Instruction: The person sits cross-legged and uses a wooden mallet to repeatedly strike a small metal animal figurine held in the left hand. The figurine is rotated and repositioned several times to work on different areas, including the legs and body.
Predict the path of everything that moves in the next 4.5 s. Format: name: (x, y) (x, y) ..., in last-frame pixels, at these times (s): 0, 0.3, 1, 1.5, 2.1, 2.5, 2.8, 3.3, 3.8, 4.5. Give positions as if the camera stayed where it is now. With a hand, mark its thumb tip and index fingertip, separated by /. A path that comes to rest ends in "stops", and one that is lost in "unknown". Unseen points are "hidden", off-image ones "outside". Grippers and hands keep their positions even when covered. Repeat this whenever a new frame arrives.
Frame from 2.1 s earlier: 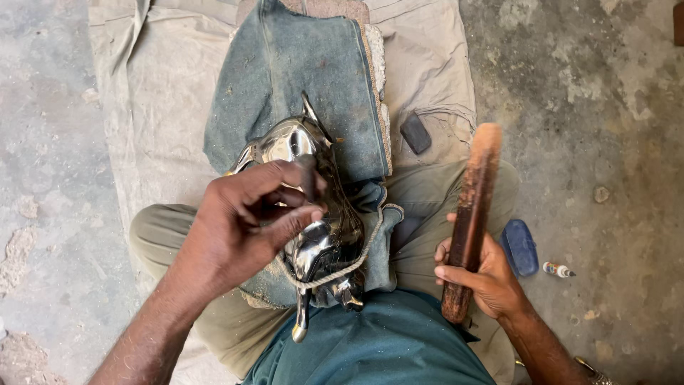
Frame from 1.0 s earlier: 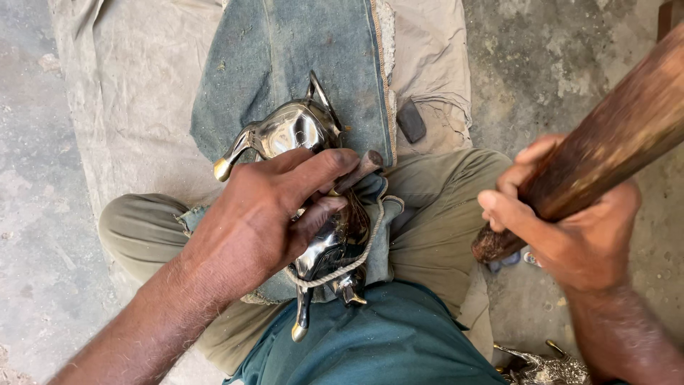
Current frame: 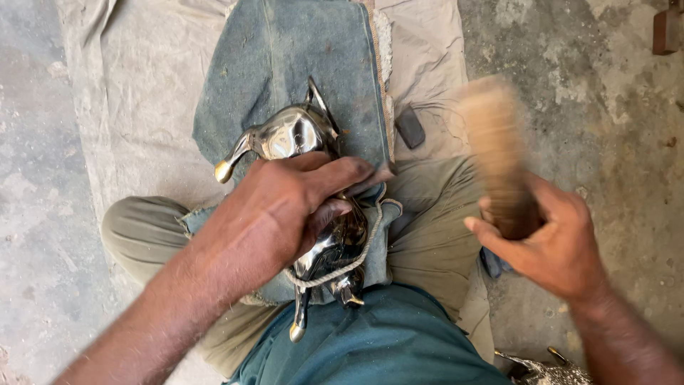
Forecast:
wooden mallet stick: (500, 160) (528, 246) (430, 77) (374, 131) (567, 144) (545, 229) (573, 238) (600, 210) (586, 233) (583, 190)
small metal punch: (370, 181) (384, 215) (311, 165) (328, 181) (384, 197) (391, 232) (392, 227) (384, 195) (391, 213) (367, 200)
left hand: (345, 209)/(367, 172) (341, 207)/(394, 204) (327, 207)/(309, 161) (339, 211)/(321, 171) (363, 227)/(383, 190) (360, 240)/(410, 224) (353, 232)/(394, 216) (364, 217)/(403, 179) (375, 217)/(417, 204) (333, 224)/(361, 190)
right hand: (483, 225)/(498, 203) (443, 249)/(463, 244) (486, 151)/(481, 105) (470, 139)/(448, 111) (482, 220)/(489, 204) (494, 233)/(508, 224) (501, 233)/(510, 219) (479, 240)/(496, 230) (464, 239)/(480, 219) (479, 213)/(492, 189)

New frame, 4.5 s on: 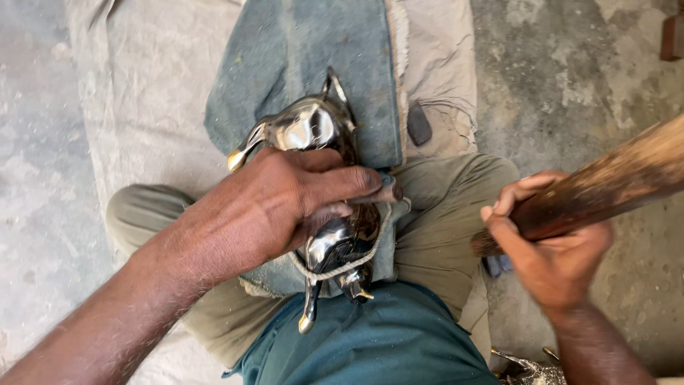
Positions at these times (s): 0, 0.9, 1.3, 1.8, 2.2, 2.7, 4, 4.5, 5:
wooden mallet stick: (593, 192) (341, 120) outside (449, 33) (460, 216) (498, 219) (483, 77) (396, 124) (331, 59)
small metal punch: (376, 195) (314, 178) (271, 187) (301, 162) (381, 180) (386, 189) (325, 157) (307, 161) (282, 170)
left hand: (341, 217)/(371, 185) (324, 209)/(300, 168) (309, 206)/(275, 191) (327, 194)/(307, 153) (354, 187)/(391, 164) (361, 201)/(403, 175) (330, 195)/(317, 149) (325, 197)/(303, 154) (318, 186)/(285, 184)
right hand: (485, 211)/(500, 188) (439, 137)/(407, 76) (404, 100)/(374, 61) (445, 99)/(445, 23) (415, 258)/(432, 236) (429, 256)/(445, 246) (462, 160)/(473, 89) (472, 158)/(440, 90) (452, 112)/(437, 31)

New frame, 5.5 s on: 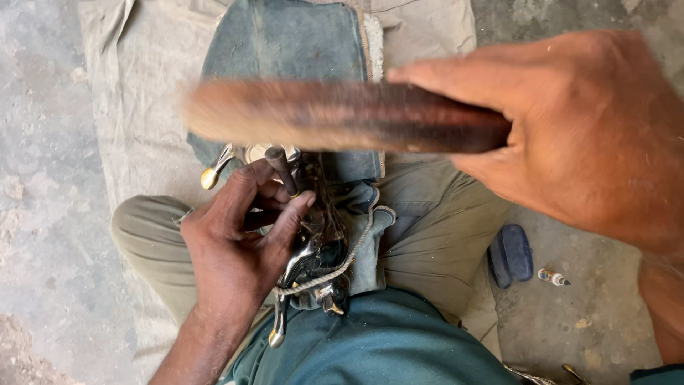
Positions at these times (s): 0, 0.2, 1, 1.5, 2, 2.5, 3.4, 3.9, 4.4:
wooden mallet stick: (347, 115) (356, 112) (458, 114) (541, 209) (490, 249) (526, 179) (389, 100) (598, 135) (557, 181)
small metal punch: (283, 171) (288, 164) (340, 169) (368, 204) (370, 225) (275, 174) (287, 172) (243, 152) (345, 181)
left hand: (310, 202)/(280, 166) (310, 202)/(283, 165) (337, 202)/(339, 155) (345, 218)/(375, 195) (337, 233)/(388, 223) (298, 204)/(279, 186) (313, 203)/(284, 182) (280, 185)/(256, 163) (323, 207)/(352, 165)
right hand: (447, 142)/(409, 78) (437, 119)/(408, 53) (452, 201)/(463, 147) (453, 239)/(477, 212) (442, 250)/(468, 236) (469, 216)/(493, 175) (469, 119)/(424, 60) (523, 194)/(552, 132) (458, 278)/(467, 221)

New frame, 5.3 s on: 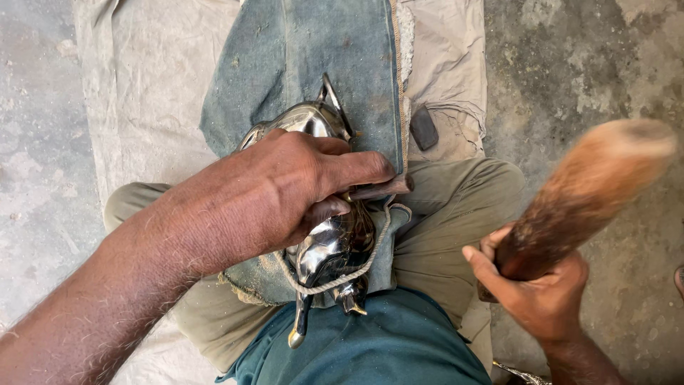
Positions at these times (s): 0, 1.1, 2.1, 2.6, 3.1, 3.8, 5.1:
wooden mallet stick: (572, 203) (553, 108) (394, 126) (623, 47) (375, 85) (349, 69) (534, 92)
small metal punch: (382, 188) (338, 170) (289, 181) (282, 179) (271, 191) (277, 197) (352, 158)
left hand: (344, 209)/(380, 177) (330, 203)/(337, 155) (314, 206)/(284, 170) (311, 206)/(278, 166) (311, 207)/(276, 201) (316, 213)/(281, 199) (349, 206)/(347, 167)
right hand: (473, 258)/(490, 246) (501, 203)/(515, 150) (464, 131)/(443, 62) (573, 77)/(541, 89) (513, 151)/(510, 67) (546, 115)/(480, 108) (508, 172)/(508, 127)

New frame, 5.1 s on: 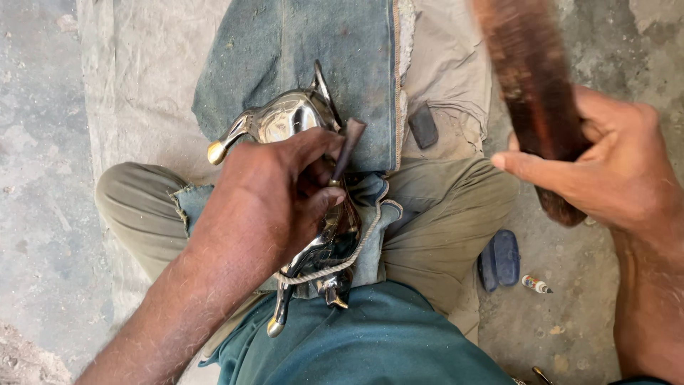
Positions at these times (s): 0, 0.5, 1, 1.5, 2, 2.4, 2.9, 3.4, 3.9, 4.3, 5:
wooden mallet stick: (534, 96) (537, 146) (577, 162) (521, 196) (475, 224) (506, 238) (602, 212) (495, 87) (459, 115) (450, 271) (411, 304)
small metal punch: (345, 152) (367, 169) (382, 179) (387, 199) (387, 203) (383, 218) (312, 162) (326, 150) (316, 155) (196, 201) hidden
shiny metal bull figurine: (318, 203) (318, 203) (318, 203) (318, 203) (318, 203) (318, 203) (318, 203) (318, 203) (318, 203) (318, 203) (309, 177)
white rope loop: (324, 272) (324, 272) (324, 272) (324, 272) (324, 272) (324, 272) (324, 272) (324, 272) (324, 272) (324, 272) (306, 256)
left hand: (339, 201)/(340, 160) (341, 208)/(367, 163) (348, 205)/(375, 167) (358, 218)/(398, 185) (352, 221)/(389, 196) (355, 223)/(408, 216) (322, 190)/(319, 154) (324, 195)/(318, 144) (317, 195)/(310, 148) (228, 226)/(209, 206) (307, 267)/(278, 210)
right hand: (504, 176)/(507, 130) (497, 218)/(520, 176) (481, 244)/(498, 224) (476, 257)/(495, 245) (474, 262)/(495, 251) (478, 257)/(496, 243) (496, 235)/(517, 220) (525, 165)/(561, 103) (535, 174)/(528, 118) (456, 302)/(461, 264) (333, 232)/(317, 167)

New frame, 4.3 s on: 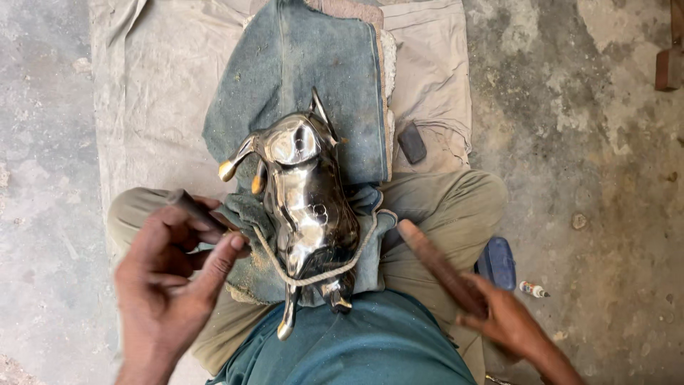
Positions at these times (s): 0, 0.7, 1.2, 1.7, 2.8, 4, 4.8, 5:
wooden mallet stick: (449, 280) (413, 310) (413, 310) (413, 310) hidden hidden hidden hidden
small metal punch: (205, 217) hidden hidden hidden (240, 289) hidden (187, 139) (230, 117)
shiny metal bull figurine: (308, 203) (310, 190) (324, 185) (251, 134) (319, 173) (299, 249) (298, 239) (298, 239)
white rope loop: (324, 276) (310, 264) (325, 290) (283, 289) (294, 277) (302, 255) (316, 209) (316, 209)
denim-covered work pad: (299, 86) (299, 86) (299, 86) (299, 86) (299, 86) (299, 86) (299, 86) (309, 120)
left hand: (235, 241)/(218, 222) (310, 279)/(281, 225) (308, 319)/(307, 302) (321, 297)/(330, 275) (272, 266)/(248, 266) (279, 259)/(245, 227) (224, 111)/(177, 88) (275, 94)/(235, 68)
right hand: (457, 311)/(459, 273) (334, 244)/(316, 184) (327, 195)/(325, 164) (310, 205)/(285, 121) (419, 166)/(427, 147) (347, 305)/(342, 306) (380, 156)/(398, 125) (374, 112)/(383, 86)

